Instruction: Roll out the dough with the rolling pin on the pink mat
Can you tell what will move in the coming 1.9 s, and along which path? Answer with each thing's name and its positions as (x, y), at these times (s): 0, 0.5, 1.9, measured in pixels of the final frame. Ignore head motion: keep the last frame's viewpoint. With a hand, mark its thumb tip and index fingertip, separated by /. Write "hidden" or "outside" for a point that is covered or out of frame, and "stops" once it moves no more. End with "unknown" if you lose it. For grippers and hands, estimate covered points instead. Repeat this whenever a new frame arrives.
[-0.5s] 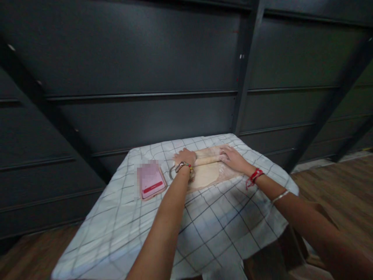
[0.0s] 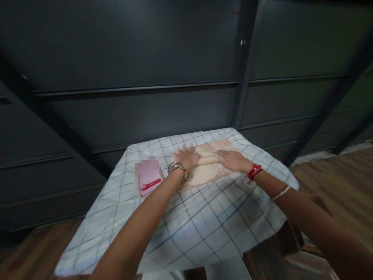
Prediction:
right hand: (217, 157)/(217, 153) (214, 153)/(212, 149) (211, 147)/(209, 138)

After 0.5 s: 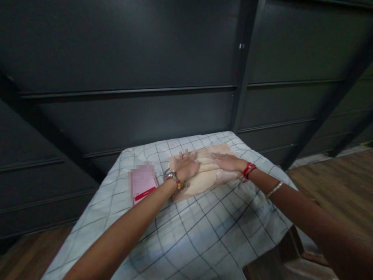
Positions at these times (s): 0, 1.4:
right hand: (212, 159)/(210, 154) (209, 152)/(207, 143)

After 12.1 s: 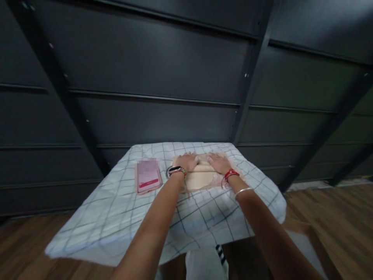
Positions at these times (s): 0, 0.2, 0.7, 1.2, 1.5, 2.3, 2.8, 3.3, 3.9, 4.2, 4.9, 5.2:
wooden rolling pin: (203, 169) (202, 167) (206, 176) (191, 177) (189, 173) (193, 178) (193, 181) (189, 174) (192, 187) (193, 172) (196, 173) (197, 173)
left hand: (197, 159)/(196, 155) (196, 155)/(194, 151) (200, 174)/(197, 171) (185, 166)/(184, 167) (187, 166)/(187, 165) (191, 178)/(193, 174) (182, 186)/(186, 173) (182, 169)/(185, 166) (184, 186)/(185, 176) (180, 170)/(180, 171) (180, 170)/(178, 173) (180, 171)/(179, 174)
right hand: (209, 158)/(208, 153) (208, 156)/(208, 152) (213, 176)/(213, 172) (198, 176)/(197, 173) (196, 169)/(194, 163) (198, 181)/(194, 175) (202, 182)/(202, 177) (197, 167)/(196, 163) (204, 192)/(199, 183) (203, 181)/(200, 176) (199, 190)/(199, 191) (198, 188)/(199, 191)

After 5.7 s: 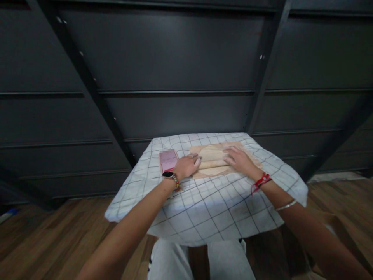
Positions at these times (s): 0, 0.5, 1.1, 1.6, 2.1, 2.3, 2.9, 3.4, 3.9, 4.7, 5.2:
wooden rolling pin: (212, 164) (212, 165) (210, 164) (211, 165) (211, 168) (210, 169) (210, 165) (207, 171) (210, 172) (209, 156) (207, 158)
left hand: (200, 160)/(200, 159) (204, 157)/(205, 155) (202, 154)/(203, 151) (203, 156)/(204, 152) (203, 157)/(204, 152) (203, 158)/(203, 153) (205, 158)/(206, 153) (205, 167)/(205, 158) (210, 172)/(208, 159) (200, 149)/(201, 145) (200, 152)/(202, 148)
right hand: (223, 160)/(220, 157) (223, 162)/(220, 156) (218, 159)/(212, 155) (216, 157)/(212, 152) (216, 159)/(212, 152) (216, 158)/(212, 151) (216, 158)/(212, 150) (216, 171)/(214, 161) (223, 175)/(217, 167) (216, 152)/(214, 146) (215, 158)/(211, 154)

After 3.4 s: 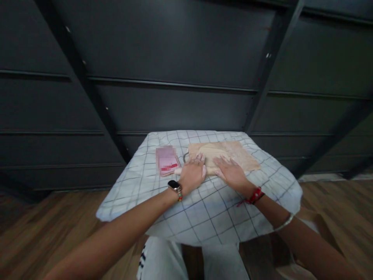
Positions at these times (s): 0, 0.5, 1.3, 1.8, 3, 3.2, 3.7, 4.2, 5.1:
wooden rolling pin: (206, 171) (210, 172) (208, 155) (206, 157) (205, 161) (205, 159) (205, 158) stops
left hand: (205, 167)/(204, 157) (209, 172)/(208, 159) (199, 148)/(200, 143) (199, 150)/(201, 146) (198, 153)/(200, 150) (198, 153)/(200, 149) (197, 151)/(198, 147) (200, 141)/(200, 134) (199, 143)/(201, 137)
right hand: (216, 171)/(214, 160) (223, 175)/(217, 167) (216, 151)/(214, 145) (215, 158)/(211, 153) (214, 162)/(210, 157) (214, 160)/(209, 156) (213, 158)/(209, 155) (215, 149)/(211, 144) (211, 154)/(208, 152)

